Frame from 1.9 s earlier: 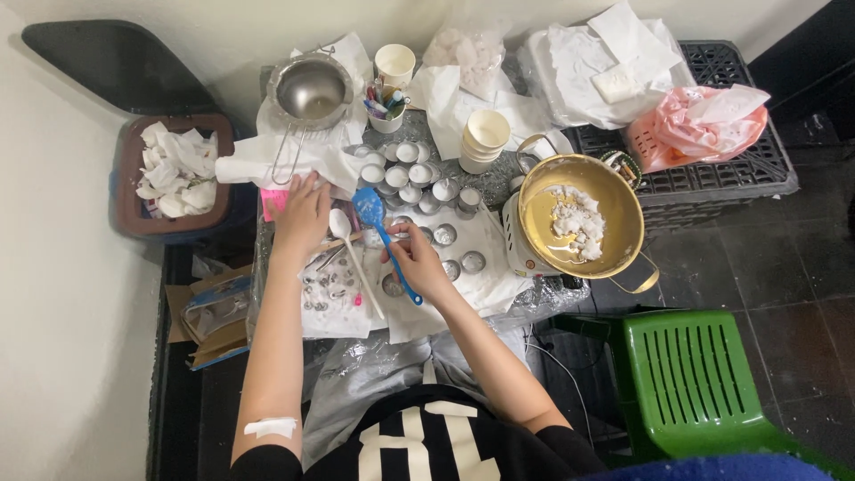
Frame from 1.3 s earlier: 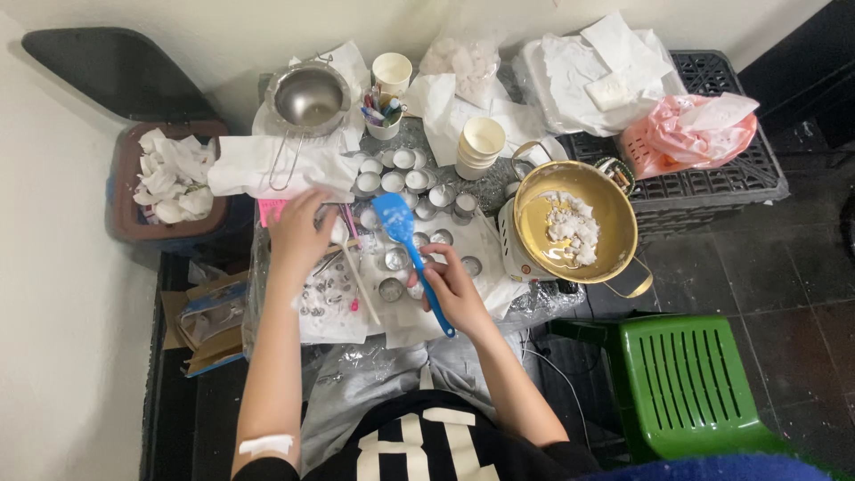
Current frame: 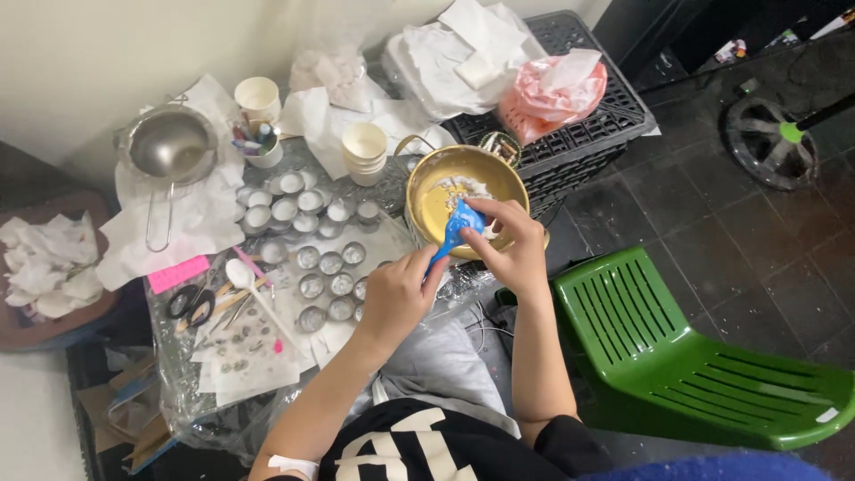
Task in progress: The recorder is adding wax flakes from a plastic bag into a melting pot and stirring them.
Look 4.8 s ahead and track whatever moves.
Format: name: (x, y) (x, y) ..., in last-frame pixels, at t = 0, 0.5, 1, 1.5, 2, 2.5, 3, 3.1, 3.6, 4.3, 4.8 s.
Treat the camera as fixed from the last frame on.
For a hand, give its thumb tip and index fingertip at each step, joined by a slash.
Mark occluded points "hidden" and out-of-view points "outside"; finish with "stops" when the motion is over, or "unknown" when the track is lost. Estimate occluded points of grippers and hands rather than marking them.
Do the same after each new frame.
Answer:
blue silicone spatula: (445, 249) (443, 238) (446, 239) (445, 237) (444, 235) (438, 234) (441, 239) (441, 236) (434, 236) (425, 226) (438, 231)
left hand: (445, 263)/(436, 254) (445, 252)/(433, 243) (446, 252)/(437, 245) (443, 252)/(434, 247) (443, 250)/(432, 243) (437, 250)/(424, 246) (440, 254)/(426, 250) (437, 253)/(425, 248) (433, 249)/(424, 244) (424, 237)/(416, 231) (438, 241)/(434, 236)
right hand: (463, 233)/(469, 200) (465, 217)/(469, 192) (474, 206)/(476, 197) (475, 207)/(478, 200) (474, 206)/(480, 202) (484, 205)/(480, 188) (484, 192)/(486, 187) (504, 183)/(504, 180) (468, 226)/(464, 212) (501, 215)/(496, 206) (457, 227)/(463, 214)

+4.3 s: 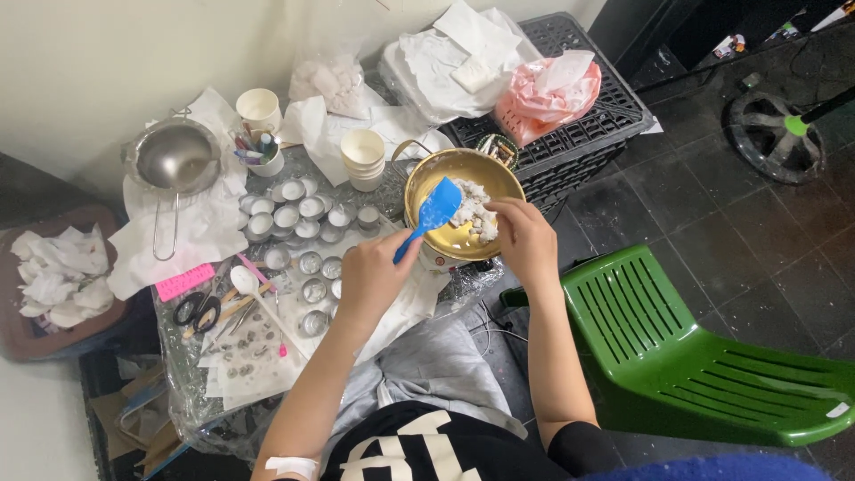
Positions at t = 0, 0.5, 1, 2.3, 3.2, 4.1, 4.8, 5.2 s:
blue silicone spatula: (421, 230) (433, 234) (436, 231) (446, 242) (441, 239) (443, 236) stops
left hand: (420, 241)/(412, 235) (433, 245)/(429, 240) (439, 241)/(435, 238) (444, 253)/(443, 236) (438, 253)/(433, 242) (443, 247)/(436, 233) (443, 254)/(437, 241) (444, 253)/(441, 238)
right hand: (496, 217)/(491, 207) (452, 229)/(457, 217) (458, 225)/(459, 220) (469, 212)/(465, 197) (484, 194)/(483, 186) (474, 223)/(473, 203) (457, 230)/(467, 202) (461, 230)/(470, 209)

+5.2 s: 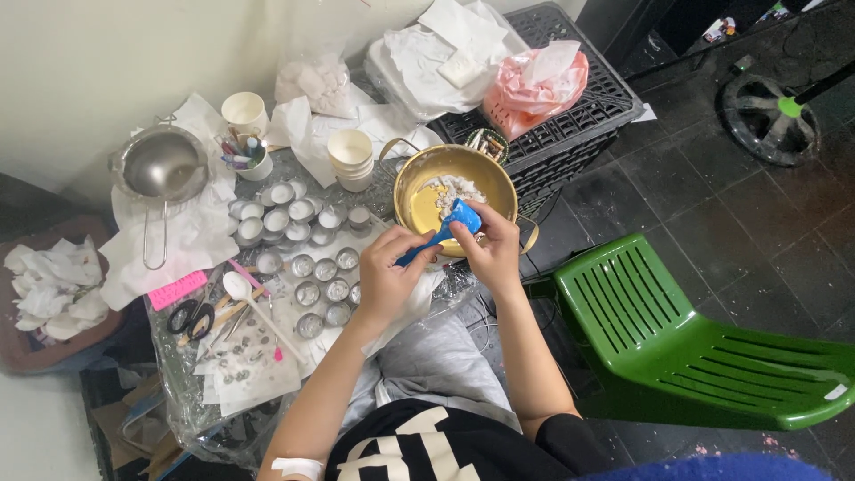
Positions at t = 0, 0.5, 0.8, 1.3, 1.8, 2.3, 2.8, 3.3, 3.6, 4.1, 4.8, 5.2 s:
blue silicone spatula: (440, 237) (431, 231) (434, 232) (436, 231) (434, 232) (441, 236) (435, 229) (433, 232) (431, 231) (423, 227) (421, 227) (430, 231)
left hand: (436, 249)/(432, 235) (431, 241)/(423, 229) (434, 242)/(427, 230) (435, 240)/(429, 230) (434, 241)/(425, 231) (441, 246)/(434, 237) (435, 240)/(426, 233) (432, 243)/(424, 234) (430, 241)/(422, 234) (424, 237)/(415, 232) (422, 236)/(413, 231) (431, 241)/(421, 234)
right hand: (453, 225)/(461, 204) (458, 224)/(477, 187) (467, 212)/(485, 195) (480, 198)/(484, 189) (466, 214)/(476, 182) (481, 198)/(479, 193) (498, 198)/(489, 180) (472, 203)/(475, 197) (478, 196)/(480, 195) (473, 207)/(469, 190) (472, 219)/(474, 212) (448, 220)/(463, 182)

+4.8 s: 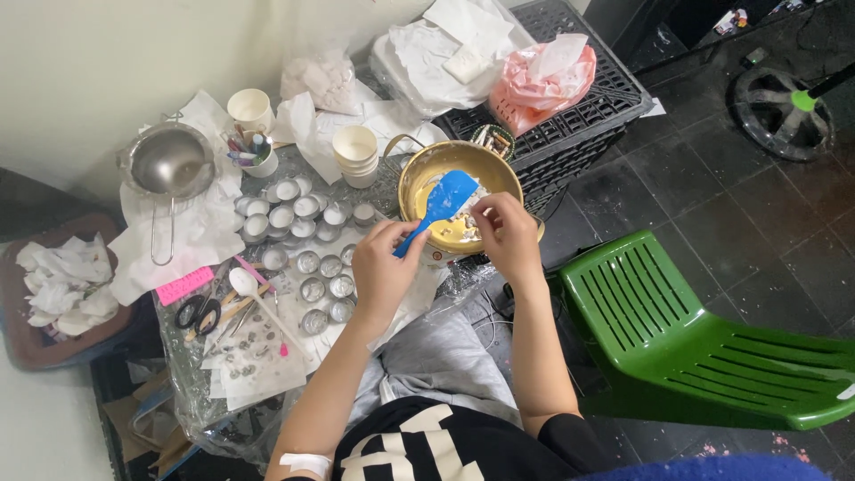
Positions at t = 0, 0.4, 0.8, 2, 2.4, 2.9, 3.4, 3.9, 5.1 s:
blue silicone spatula: (426, 223) (435, 227) (442, 231) (427, 228) stops
right hand: (477, 216)/(479, 209) (453, 217)/(468, 178) (452, 216)/(459, 205) (463, 203)/(467, 195) (471, 198)/(474, 191) (490, 197)/(481, 182) (465, 208)/(467, 201) (471, 199)/(475, 191) (474, 203)/(475, 197)

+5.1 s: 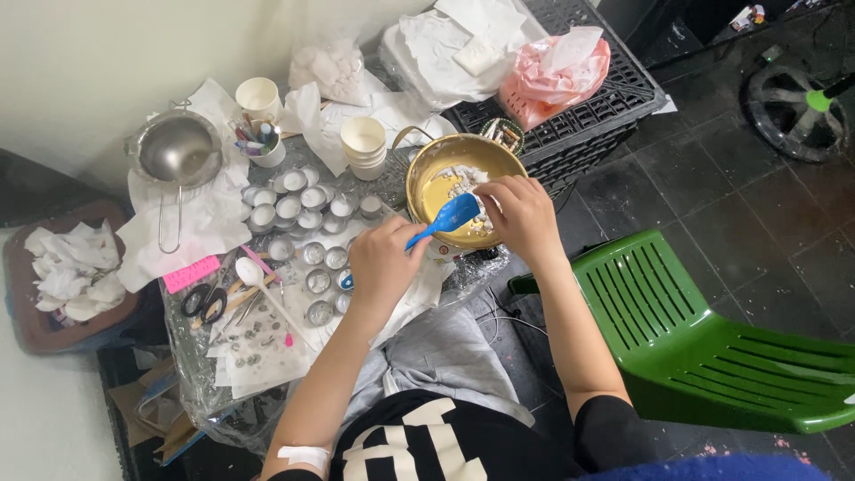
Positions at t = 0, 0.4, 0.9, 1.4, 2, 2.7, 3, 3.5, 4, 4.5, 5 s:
right hand: (480, 200)/(481, 194) (470, 214)/(470, 205) (470, 210)/(469, 199) (477, 220)/(473, 210) (474, 217)/(471, 203) (479, 213)/(472, 197) (468, 219)/(466, 207) (487, 207)/(483, 196) (483, 202)/(491, 186) (475, 191)/(477, 185) (486, 200)/(485, 193)

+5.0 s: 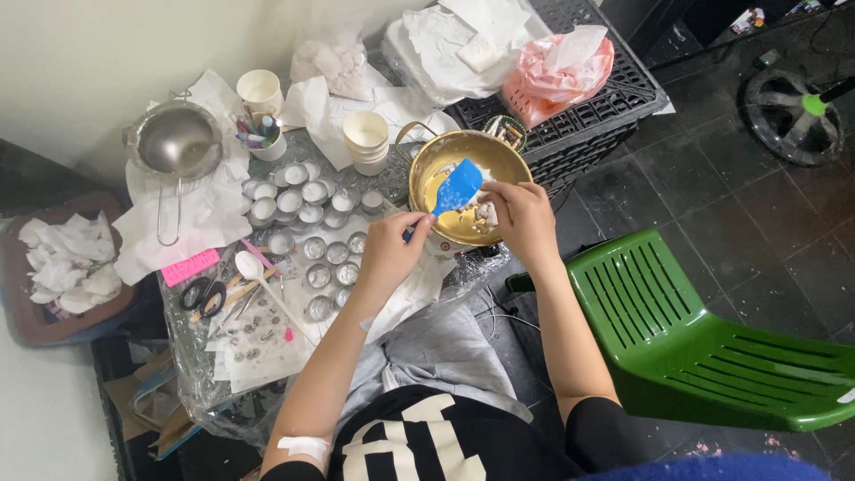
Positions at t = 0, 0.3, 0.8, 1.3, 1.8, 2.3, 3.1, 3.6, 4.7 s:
blue silicone spatula: (437, 212) (440, 212) (441, 216) (441, 217) (441, 217) (440, 217) (438, 215) (447, 219) (459, 215)
left hand: (432, 219)/(431, 219) (435, 221)/(435, 219) (437, 225)/(435, 222) (438, 225)/(434, 223) (437, 224)/(433, 223) (438, 226)/(434, 224) (433, 224)/(430, 221) (440, 227)/(446, 230) (454, 226)/(456, 223)
right hand: (489, 196)/(488, 190) (481, 199)/(488, 178) (490, 187)/(487, 179) (480, 194)/(486, 187) (487, 190)/(489, 177) (486, 192)/(491, 181) (493, 198)/(494, 184) (464, 213)/(467, 193) (482, 187)/(472, 198)

